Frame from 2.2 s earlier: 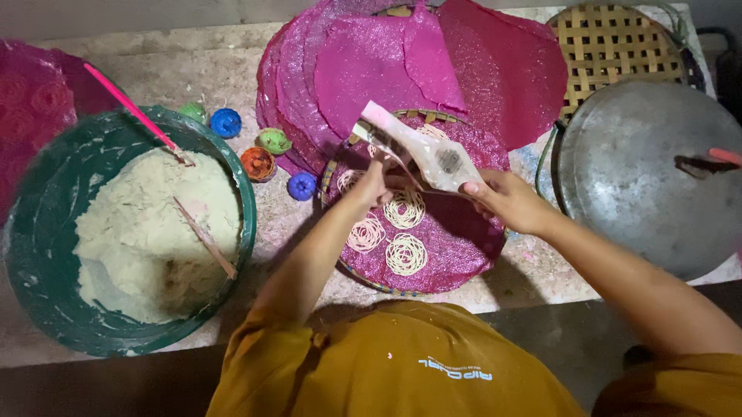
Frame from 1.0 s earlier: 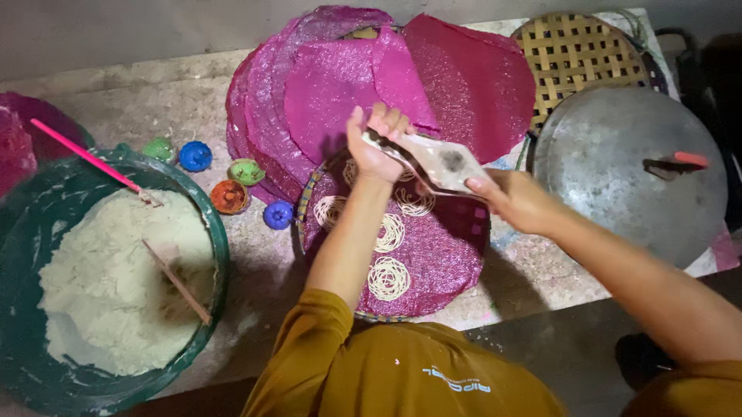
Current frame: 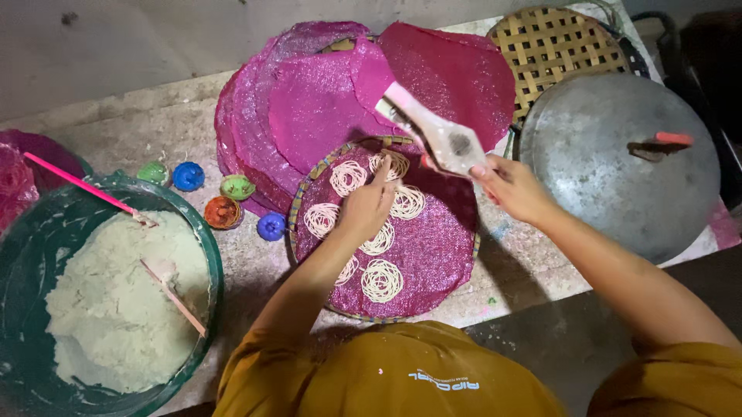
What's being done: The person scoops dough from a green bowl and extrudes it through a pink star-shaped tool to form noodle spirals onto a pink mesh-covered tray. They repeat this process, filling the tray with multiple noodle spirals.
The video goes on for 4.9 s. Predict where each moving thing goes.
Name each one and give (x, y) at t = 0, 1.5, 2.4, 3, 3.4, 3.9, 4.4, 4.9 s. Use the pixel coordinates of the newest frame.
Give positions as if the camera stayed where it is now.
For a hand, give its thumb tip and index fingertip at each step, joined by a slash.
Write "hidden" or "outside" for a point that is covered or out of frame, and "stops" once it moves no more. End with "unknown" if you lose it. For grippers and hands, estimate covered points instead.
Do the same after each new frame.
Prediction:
pink hinged dough press: (446, 145) (455, 130) (491, 137) outside (319, 348) (389, 252) (410, 254) (328, 240)
left hand: (388, 184)/(386, 160) (380, 79)/(399, 92) (425, 169)/(438, 139) outside/(367, 410) (224, 358)/(259, 319) (375, 305)/(378, 296) (400, 309)/(401, 285) (339, 286)/(332, 260)
right hand: (475, 170)/(476, 180) (488, 146)/(493, 152) (512, 184)/(519, 175) outside/(452, 415) (469, 346)/(474, 325) (483, 318)/(466, 329) (545, 320)/(484, 338) (475, 279)/(451, 262)

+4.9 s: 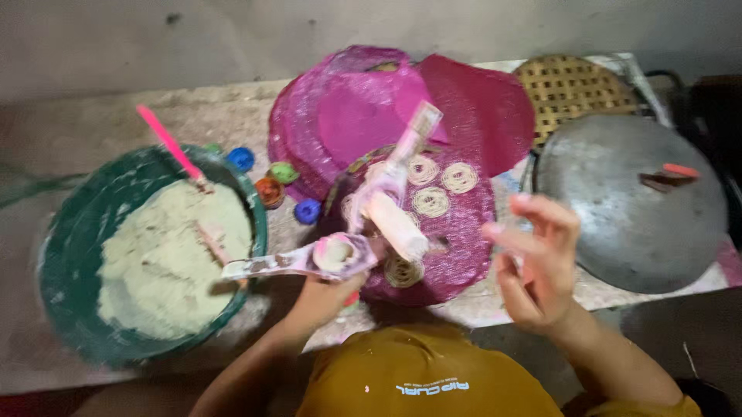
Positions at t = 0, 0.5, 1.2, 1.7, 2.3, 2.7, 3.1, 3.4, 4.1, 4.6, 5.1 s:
pink hinged dough press: (359, 232) (124, 263) (239, 228) (384, 238) (410, 187) (422, 181) (420, 204) (407, 233) (272, 215) (175, 233) (149, 229)
flat wooden spatula stick: (219, 253) (225, 251) (300, 247) (402, 252) (448, 217) (450, 214) (463, 239) (429, 258) (316, 211) (213, 238) (212, 254)
left hand: (365, 274)/(360, 251) (168, 278)/(147, 269) (229, 233)/(223, 205) (382, 258)/(390, 233) (425, 197)/(411, 160) (426, 199)/(393, 145) (408, 210)/(401, 160) (402, 253)/(411, 230) (295, 226)/(271, 199) (195, 244)/(141, 221) (170, 240)/(114, 219)
right hand: (499, 255)/(481, 231) (243, 263)/(244, 249) (344, 232)/(343, 245) (430, 270)/(417, 256) (472, 259)/(464, 225) (466, 248)/(462, 219) (478, 253)/(471, 239) (476, 279)/(454, 258) (373, 224)/(329, 197) (277, 254)/(237, 235) (251, 261)/(228, 248)

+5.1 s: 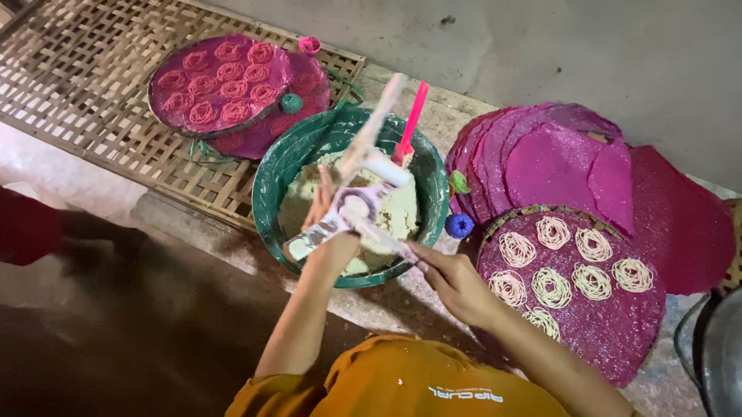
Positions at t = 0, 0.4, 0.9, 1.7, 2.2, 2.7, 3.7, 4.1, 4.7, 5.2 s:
pink hinged dough press: (357, 195) (372, 204) (536, 347) (672, 410) (651, 377) (657, 369) (675, 380) (666, 350) (687, 341) (686, 329)
flat wooden spatula stick: (385, 239) (370, 232) (351, 224) stops
left hand: (364, 211)/(341, 174) (376, 245)/(380, 220) (515, 368)/(536, 337) (604, 286)/(633, 292) (586, 271)/(596, 287) (596, 263)/(613, 277) (611, 252)/(652, 283) (607, 240)/(621, 268) (624, 235)/(639, 263) (614, 302)/(611, 296)
right hand: (424, 266)/(410, 244) (430, 217)/(420, 174) (601, 406)/(624, 392) outside outside (694, 415)/outside (713, 414)/outside (703, 385)/outside (722, 380)/(711, 411) (711, 376)/(695, 389)

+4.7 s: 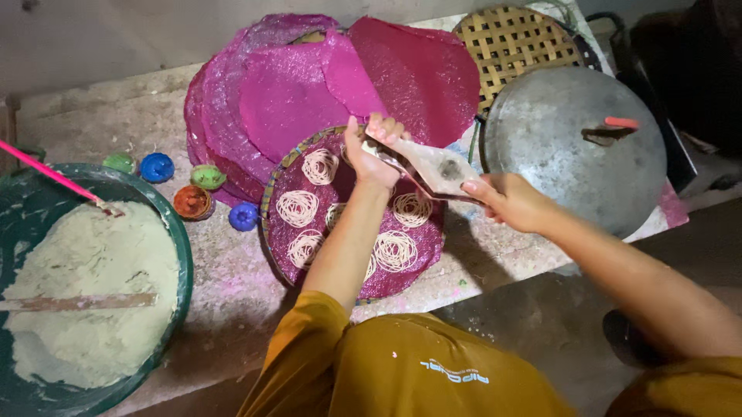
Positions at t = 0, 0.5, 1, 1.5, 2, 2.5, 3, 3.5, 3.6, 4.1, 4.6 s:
pink hinged dough press: (438, 171) (444, 157) (506, 202) (536, 210) (529, 213) (546, 222) (528, 203) (412, 200) (379, 230) (328, 234) (335, 224)
bright pink round mesh sheet: (308, 89) (308, 89) (308, 89) (288, 69) (250, 50) (376, 116) (360, 199) (347, 180) stops
left hand: (353, 114)/(371, 132) (395, 171)/(399, 163) (262, 139)/(253, 124) (223, 54)/(214, 52) outside (264, 17)/(254, 7) (275, 180)/(260, 173) (260, 195)/(282, 162) (245, 196)/(298, 169) (208, 210)/(240, 221) (213, 206)/(243, 217)
right hand: (470, 185)/(484, 209) (472, 183)/(474, 197) (524, 233)/(490, 230) (548, 250)/(510, 239) (543, 252)/(505, 235) (557, 262)/(518, 247) (545, 243)/(504, 234) (452, 218)/(435, 240) (426, 224)/(422, 258) (359, 230)/(388, 246) (366, 219)/(389, 235)

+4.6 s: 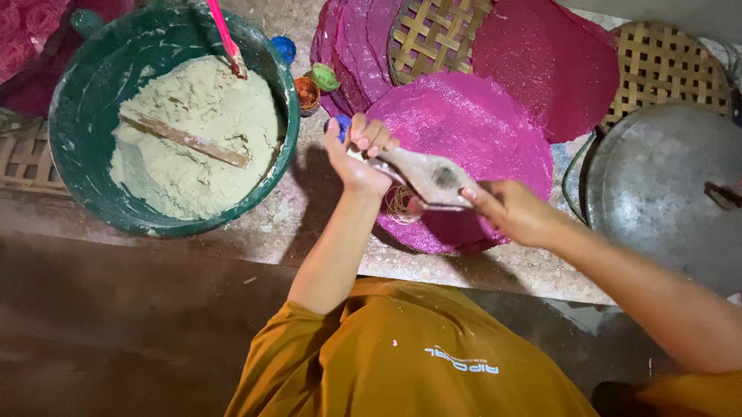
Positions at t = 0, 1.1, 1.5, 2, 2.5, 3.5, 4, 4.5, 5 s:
pink hinged dough press: (431, 181) (388, 200) (344, 307) (223, 211) (35, 133) (52, 139) (119, 133) (143, 130) (114, 107)
flat wooden spatula stick: (184, 139) (184, 139) (184, 139) (184, 139) (170, 101) (161, 143) (177, 114) (163, 119) (193, 109)
left hand: (331, 116)/(353, 138) (382, 211)/(401, 182) (347, 279)/(361, 265) (155, 241)/(180, 218) (78, 147)/(67, 143) (98, 147)/(83, 134) (152, 143)/(103, 105) (168, 147)/(159, 124) (144, 119)/(65, 70)
right hand: (464, 189)/(472, 214) (444, 241)/(453, 200) (398, 313)/(409, 271) (302, 142)/(286, 137) (185, 117)/(190, 101) (190, 148)/(177, 140) (202, 109)/(208, 117) (224, 120)/(207, 110) (231, 132)/(214, 105)

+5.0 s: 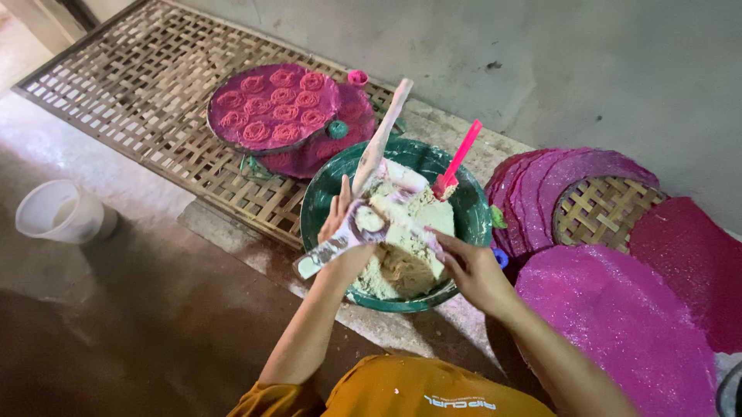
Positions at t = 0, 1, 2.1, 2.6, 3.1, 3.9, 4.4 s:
pink hinged dough press: (365, 212) (379, 245) (442, 244) outside (678, 411) (636, 413) (614, 366)
flat wooden spatula stick: (415, 231) (398, 253) hidden (406, 276) stops
left hand: (376, 225)/(355, 184) (384, 259)/(385, 233) (434, 291)/(445, 272) outside (613, 391)/(640, 361) (547, 297)/(587, 289) (541, 268)/(558, 274)
right hand: (438, 257)/(432, 233) (432, 268)/(426, 256) (513, 249)/(515, 184) outside outside outside (662, 414)/outside

